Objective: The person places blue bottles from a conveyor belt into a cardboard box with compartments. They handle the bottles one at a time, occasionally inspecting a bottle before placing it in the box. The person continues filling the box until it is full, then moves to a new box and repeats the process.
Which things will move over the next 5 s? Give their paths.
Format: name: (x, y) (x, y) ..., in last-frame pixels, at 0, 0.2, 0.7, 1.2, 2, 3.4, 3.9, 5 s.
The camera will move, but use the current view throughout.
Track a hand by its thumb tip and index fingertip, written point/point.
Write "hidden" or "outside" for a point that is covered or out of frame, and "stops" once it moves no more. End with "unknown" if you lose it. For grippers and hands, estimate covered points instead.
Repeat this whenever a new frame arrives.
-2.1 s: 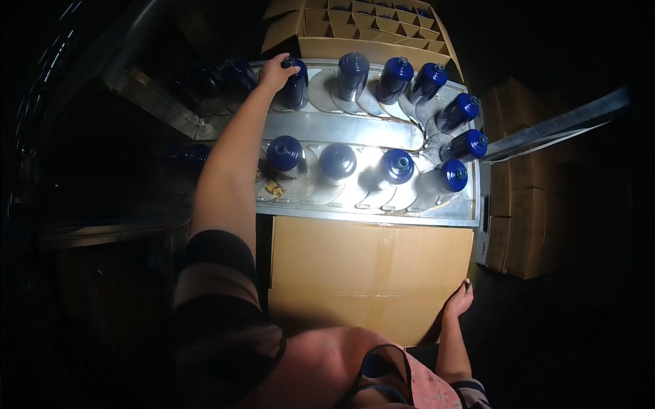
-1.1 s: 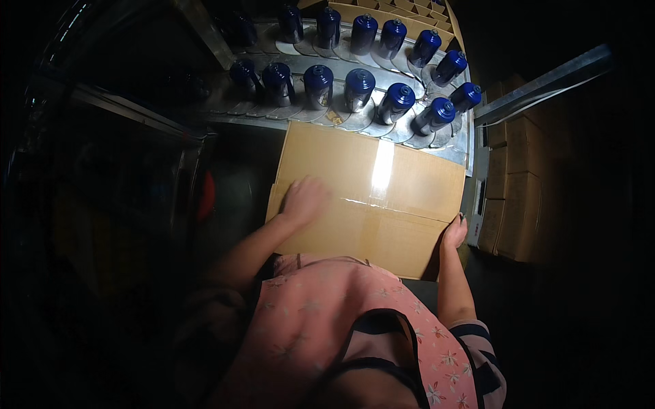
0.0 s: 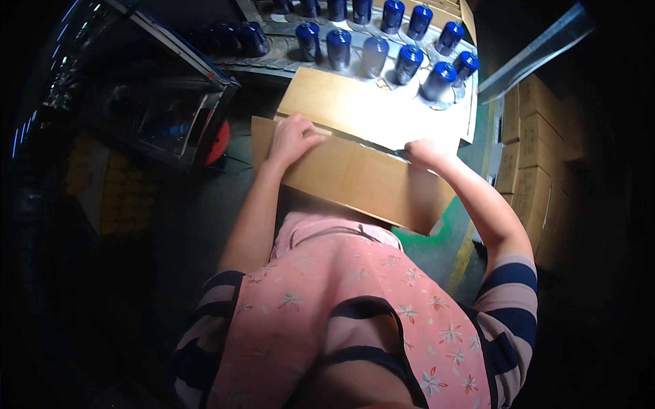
cardboard box with compartments: (363, 153) (358, 160) (320, 209) (331, 177) (358, 152) (345, 154) (335, 174) (339, 118)
green box cutter: (402, 153) (410, 169) (369, 263) (369, 255) (458, 168) hidden hidden (432, 107)
left hand: (321, 139)/(311, 133) (315, 170)/(307, 157) (266, 256)/(265, 255) (301, 224)/(299, 225) (298, 122)/(299, 112) (285, 76)/(288, 82) (289, 97)/(292, 99) (298, 57)/(297, 61)
right hand: (409, 156)/(414, 156) (410, 179)/(416, 178) (364, 272)/(366, 271) (361, 256)/(361, 258) (449, 165)/(450, 162) (455, 153)/(450, 149) (443, 160)/(436, 157) (437, 101)/(436, 105)

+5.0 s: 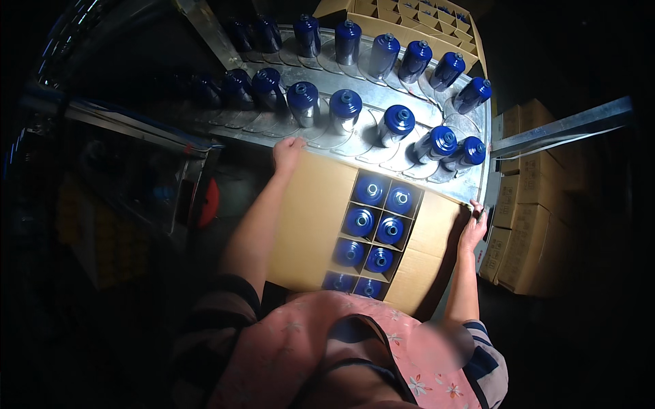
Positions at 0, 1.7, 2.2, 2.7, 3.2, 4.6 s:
cardboard box with compartments: (368, 233) (367, 247) (370, 242) (379, 237) stops
green box cutter: (471, 209) (458, 273) (467, 261) (464, 251) (466, 253) (414, 198)
blue bottle: hidden (383, 141) (383, 141) (421, 127) (442, 137) (418, 65)
left hand: (304, 139)/(303, 143) (261, 235)/(247, 213) (284, 214)/(282, 206) (426, 120)/(427, 108) (446, 136)/(447, 124) (390, 122)/(390, 110)
right hand: (478, 205)/(473, 202) (453, 272)/(448, 270) (460, 256)/(456, 254) (464, 246)/(461, 245) (465, 249)/(463, 248) (413, 202)/(417, 189)

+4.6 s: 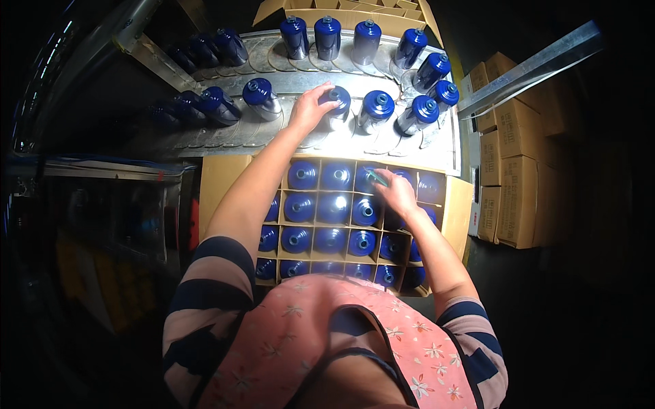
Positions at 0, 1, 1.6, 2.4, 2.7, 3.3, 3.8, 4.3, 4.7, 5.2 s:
green box cutter: (378, 179) (417, 116) (386, 95) (385, 91) (435, 162) (459, 209) (446, 187) (436, 181) (435, 182) (441, 184)
blue bottle: (336, 105) (351, 106) (351, 106) (351, 106) (351, 106) hidden hidden hidden hidden hidden
blue bottle: (368, 180) (360, 138) (364, 106) (408, 114) (408, 114) hidden hidden hidden hidden hidden
blue bottle: (262, 99) (262, 99) (262, 99) (364, 107) (392, 113) (392, 113) hidden hidden hidden hidden
blue bottle: (268, 175) (268, 175) (268, 175) (268, 175) (268, 175) (277, 188) (221, 164) (280, 84) (311, 78) (333, 75)
blue bottle: hidden hidden hidden hidden hidden hidden (226, 103) (226, 103) (226, 103) (281, 96)
left hand: (333, 105)/(332, 92) (251, 205)/(240, 185) (249, 204)/(239, 185) (252, 207)/(240, 187) (267, 196)/(265, 178) (282, 188)/(280, 174) (220, 155)/(214, 136) (288, 82)/(286, 69) (328, 84)/(328, 72) (287, 85)/(279, 67)
right hand: (377, 183)/(380, 169) (387, 127)/(391, 117) (369, 98)/(378, 84) (371, 100)/(378, 91) (426, 169)/(424, 159) (450, 205)/(453, 199) (436, 192)/(440, 186) (426, 182)/(432, 177) (425, 182)/(432, 178) (431, 186)/(436, 182)

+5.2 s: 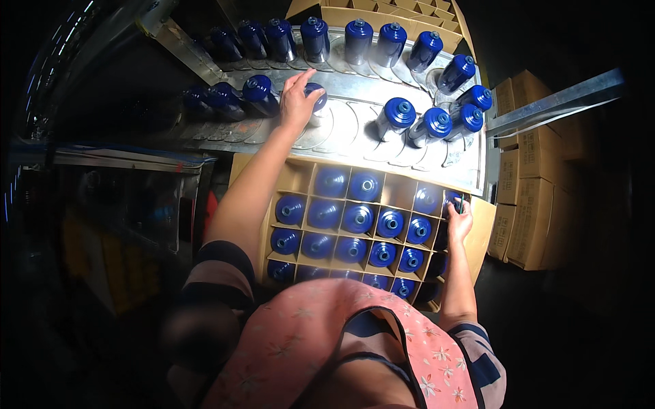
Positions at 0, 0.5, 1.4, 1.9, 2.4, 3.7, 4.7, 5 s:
cardboard box with compartments: (360, 230) (360, 230) (360, 230) (364, 227) (362, 229) (363, 255) (357, 237) (359, 230)
green box cutter: (460, 206) (500, 213) (444, 130) (485, 259) (467, 234) (452, 294) (222, 240) (277, 136)
blue bottle: (454, 202) (460, 194) (414, 120) (414, 120) hidden hidden hidden hidden
blue bottle: (313, 102) (326, 97) (373, 104) (373, 104) (373, 104) hidden hidden hidden
blue bottle: (261, 95) (261, 95) (328, 97) (365, 120) (365, 120) hidden hidden hidden
left hand: (324, 95)/(318, 75) (330, 93)/(330, 77) (337, 96)/(333, 84) (282, 164)/(280, 152) (261, 246)/(260, 239) (311, 274)/(303, 255) (215, 244)/(218, 235) (253, 134)/(261, 119)
right hand: (450, 206)/(455, 203) (475, 203)/(484, 192) (437, 132)/(440, 120) (480, 252)/(479, 248) (459, 220)/(455, 210) (445, 261)/(442, 234) (455, 239)/(472, 230) (445, 239)/(453, 236)

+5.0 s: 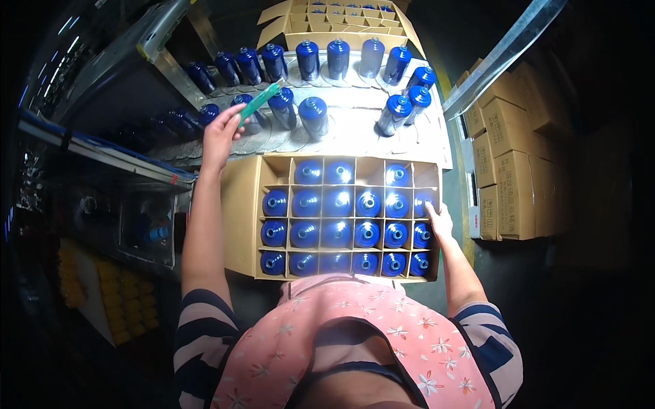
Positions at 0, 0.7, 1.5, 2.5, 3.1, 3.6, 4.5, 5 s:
cardboard box with compartments: (346, 218) (352, 225) (358, 230) (349, 211) stops
green box cutter: (258, 102) (356, 80) (350, 84) stops
blue bottle: (313, 118) (313, 118) (392, 123) (327, 162) (346, 151) (332, 152) (328, 149) (328, 147)
left hand: (240, 118)/(245, 107) (343, 76)/(344, 75) (392, 113)/(398, 103) (281, 121)/(306, 117) (302, 104)/(324, 105) (288, 103)/(311, 99) (288, 111)/(334, 101) (289, 107)/(328, 100)
right hand: (427, 206)/(435, 204) (436, 194)/(449, 188) (435, 199)/(446, 197) (360, 137)/(366, 128) (386, 147)/(384, 132) (353, 164)/(368, 131) (345, 167)/(354, 136) (343, 171)/(361, 132)

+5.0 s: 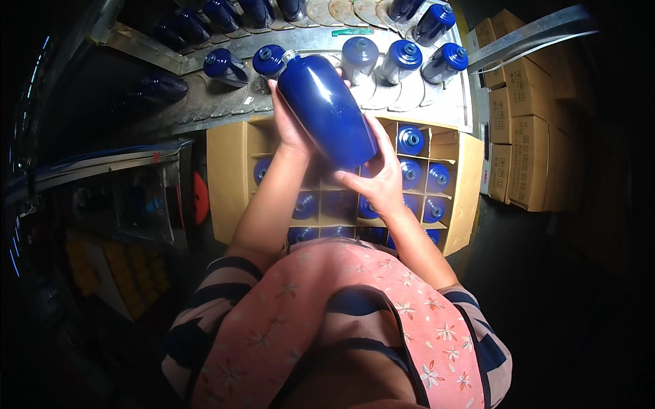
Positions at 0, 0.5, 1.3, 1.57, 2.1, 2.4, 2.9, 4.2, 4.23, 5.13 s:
blue bottle: (325, 112) (331, 123) (334, 116) (330, 116) (432, 105) (452, 114) (447, 136) (470, 152) (469, 153) (468, 160)
blue bottle: hidden (315, 44) (315, 44) (315, 44) (344, 42) (334, 51) (323, 79) (437, 56) (436, 56) (451, 34)
blue bottle: hidden hidden hidden hidden hidden hidden (371, 46) (371, 46) (371, 46) (439, 67)
left hand: (266, 81)/(322, 66) (306, 106)/(334, 97) (319, 103)/(336, 97) (273, 93)/(324, 82) (353, 41)/(339, 23) (293, 40)/(314, 41) (339, 93)/(332, 77) (445, 55)/(437, 38) (447, 57)/(439, 39) (444, 70)/(450, 61)
right hand: (338, 174)/(367, 115) (340, 150)/(355, 98) (346, 146)/(360, 89) (370, 131)/(365, 98) (455, 120)/(423, 96) (478, 131)/(451, 104) (475, 143)/(446, 118) (491, 160)/(475, 136) (491, 163)/(475, 138) (490, 170)/(469, 148)

